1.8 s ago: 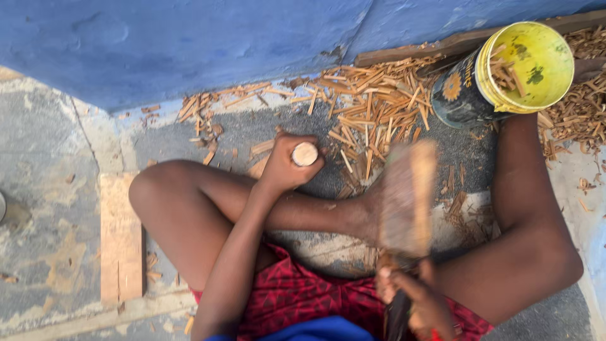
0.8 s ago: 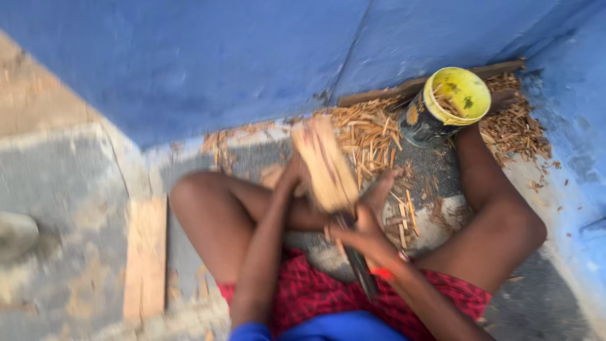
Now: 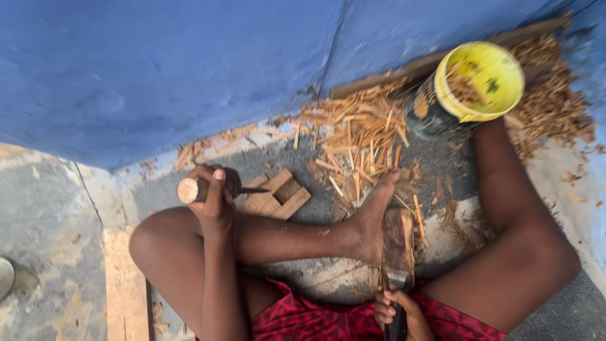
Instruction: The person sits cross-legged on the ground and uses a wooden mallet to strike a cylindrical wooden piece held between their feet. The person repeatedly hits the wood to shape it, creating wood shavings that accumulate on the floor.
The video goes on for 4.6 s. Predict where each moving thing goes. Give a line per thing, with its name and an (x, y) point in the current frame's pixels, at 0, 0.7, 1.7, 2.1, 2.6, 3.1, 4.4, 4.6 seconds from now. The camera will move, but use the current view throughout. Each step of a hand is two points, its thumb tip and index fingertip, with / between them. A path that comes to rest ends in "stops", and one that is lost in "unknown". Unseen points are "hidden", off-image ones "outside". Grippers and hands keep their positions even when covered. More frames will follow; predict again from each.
wooden mallet with dark handle: (398, 260) (402, 256) (399, 250) (401, 247) (442, 204) (349, 186) (367, 168) (325, 197)
chisel with round wooden handle: (204, 189) (279, 167) (282, 169) (279, 166) (297, 146) (270, 152) (291, 150) (290, 150)
left hand: (223, 170)/(217, 189) (308, 172)/(289, 155) (307, 166)/(295, 159) (303, 161)/(284, 160) (320, 152)/(300, 141) (300, 150)/(282, 144) (310, 158)/(295, 149) (304, 156)/(296, 136)
right hand: (388, 293)/(383, 290) (391, 287)/(383, 283) (386, 282)/(382, 280) (385, 290)/(381, 278) (413, 274)/(426, 263) (351, 259)/(357, 230) (352, 277)/(363, 255) (334, 277)/(337, 247)

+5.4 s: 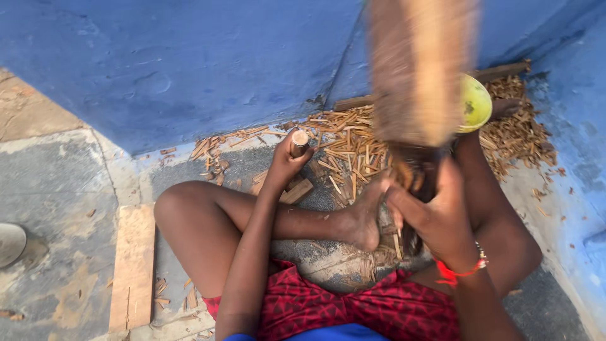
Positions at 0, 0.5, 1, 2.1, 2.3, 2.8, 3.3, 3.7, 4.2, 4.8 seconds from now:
wooden mallet with dark handle: (419, 99) (329, 211) (390, 220) (387, 223) (386, 222) (384, 221) (386, 223) stops
chisel with round wooden handle: (298, 145) (291, 135) (306, 171) (264, 149) (262, 136) (314, 129) (341, 130) (336, 125) (341, 126) (346, 127)
left hand: (315, 149)/(308, 140) (304, 147)/(300, 118) (311, 178)/(321, 171) (290, 144)/(286, 146) (285, 140)/(278, 127) (325, 139)/(320, 126) (349, 142)/(341, 117) (345, 136)/(335, 111) (349, 135)/(341, 116) (353, 138)/(350, 120)
right hand: (392, 191)/(399, 176) (338, 271)/(337, 249) (372, 264)/(377, 260) (366, 262)/(371, 259) (366, 261)/(370, 259) (365, 259)/(366, 259) stops

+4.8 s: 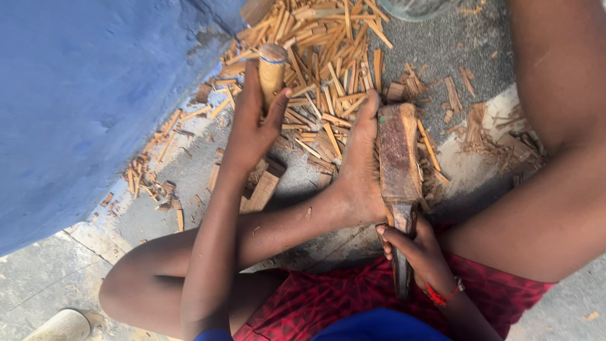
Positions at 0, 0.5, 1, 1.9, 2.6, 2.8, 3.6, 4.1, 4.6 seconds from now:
wooden mallet with dark handle: (401, 175) (400, 174) (414, 94) (403, 68) (416, 63) (359, 83) (360, 94) (396, 81) (394, 87)
chisel with round wooden handle: (271, 78) (286, 71) (277, 60) (299, 61) (299, 67) (297, 61) (297, 78) (297, 72) (285, 60)
left hand: (291, 91)/(270, 61) (301, 88)/(286, 66) (293, 74)/(271, 49) (308, 82)/(285, 51) (308, 91)/(292, 61) (307, 83)/(290, 52) (306, 97)/(295, 69) (306, 92)/(298, 72) (295, 91)/(286, 72)
right hand: (380, 230)/(386, 228) (381, 230)/(385, 227) (404, 179)/(410, 156) (391, 149)/(390, 123) (413, 151)/(414, 130) (386, 163)/(379, 132) (388, 151)/(386, 135) (405, 143)/(402, 131) (408, 162)/(410, 155)

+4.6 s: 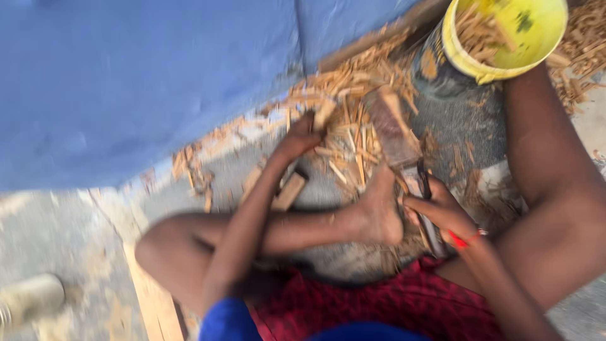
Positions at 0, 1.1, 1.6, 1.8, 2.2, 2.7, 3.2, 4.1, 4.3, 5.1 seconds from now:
wooden mallet with dark handle: (402, 152) (399, 164) (399, 162) (399, 162) (399, 164) (437, 147) (348, 181) (397, 192) (385, 197) (381, 206)
chisel with round wooden handle: (322, 116) (245, 162) (240, 170) (236, 163) (257, 164) (267, 163) (264, 155) (268, 169) (229, 201) (240, 171)
left hand: (325, 139)/(320, 124) (262, 176)/(256, 149) (269, 159)/(249, 163) (261, 155)/(242, 155) (272, 174)/(254, 147) (279, 181)/(268, 141) (273, 176)/(274, 149) (291, 163)/(279, 178) (248, 184)/(247, 187) (257, 150)/(254, 171)
right hand: (405, 210)/(407, 206) (400, 212)/(400, 198) (399, 211)/(400, 196) (399, 209)/(401, 196) (400, 209)/(402, 195) (394, 255)/(396, 242) (365, 277)/(369, 237) (386, 263)/(387, 254) (379, 253)/(386, 244) (375, 253)/(381, 243)

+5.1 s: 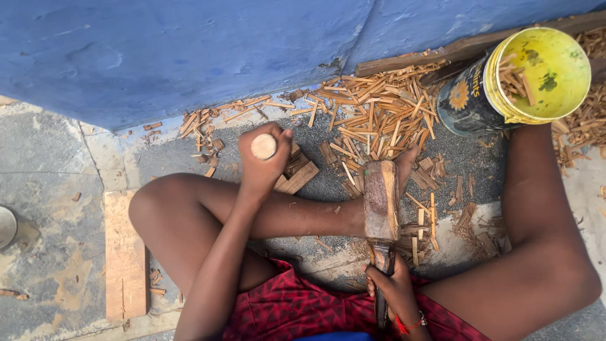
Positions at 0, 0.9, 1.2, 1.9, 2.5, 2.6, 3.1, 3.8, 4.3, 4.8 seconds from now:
wooden mallet with dark handle: (382, 223) (346, 210) (415, 192) hidden (388, 223) (381, 225) (378, 227) (390, 227) (395, 229) (449, 205)
chisel with round wooden handle: (265, 148) (296, 134) (303, 133) (298, 114) (293, 114) (292, 101) (266, 91) (341, 108) (345, 85) (351, 87)
left hand: (289, 131)/(280, 152) (318, 144)/(316, 142) (320, 147)/(314, 145) (316, 131)/(314, 122) (313, 120)/(310, 120) (313, 102)/(306, 111) (299, 86)/(288, 99) (357, 120)/(344, 93) (354, 95)/(350, 76) (371, 96)/(364, 93)
right hand: (365, 268)/(372, 259) (323, 265)/(334, 256) (367, 276)/(372, 250) (527, 222)/(602, 177) (375, 277)/(380, 265) (368, 273)/(368, 269) (362, 273)/(367, 267) (371, 270)/(378, 271) (376, 272)/(383, 267) (430, 256)/(434, 250)

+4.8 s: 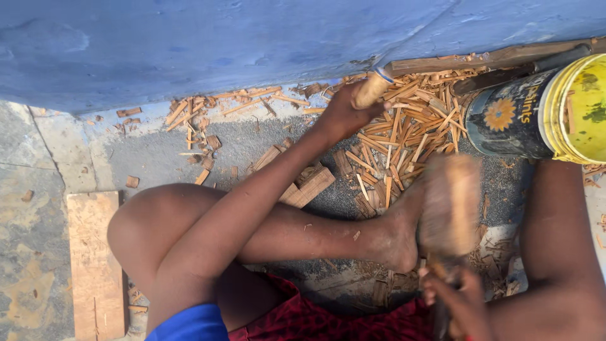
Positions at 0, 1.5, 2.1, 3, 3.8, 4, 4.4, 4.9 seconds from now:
wooden mallet with dark handle: (448, 227) (447, 211) (428, 249) (426, 246) (425, 231) stops
chisel with round wooden handle: (369, 93) (388, 113) (314, 160) (352, 189) (109, 312) outside (328, 227) (323, 209)
wooden block with square mortise: (298, 182) (298, 182) (298, 177) (376, 203) (318, 226) stops
left hand: (391, 108)/(382, 101) (412, 139)/(406, 125) (328, 188)/(298, 138) (377, 214)/(372, 131) outside/(193, 197) outside (316, 258)/(353, 206) (390, 265)/(352, 213)
right hand: (424, 276)/(427, 270) (434, 265)/(436, 257) (400, 289)/(399, 283) (395, 284)/(394, 278) (400, 273)/(404, 263) (400, 271)/(403, 264) (396, 271)/(400, 264) (399, 275)/(401, 267)

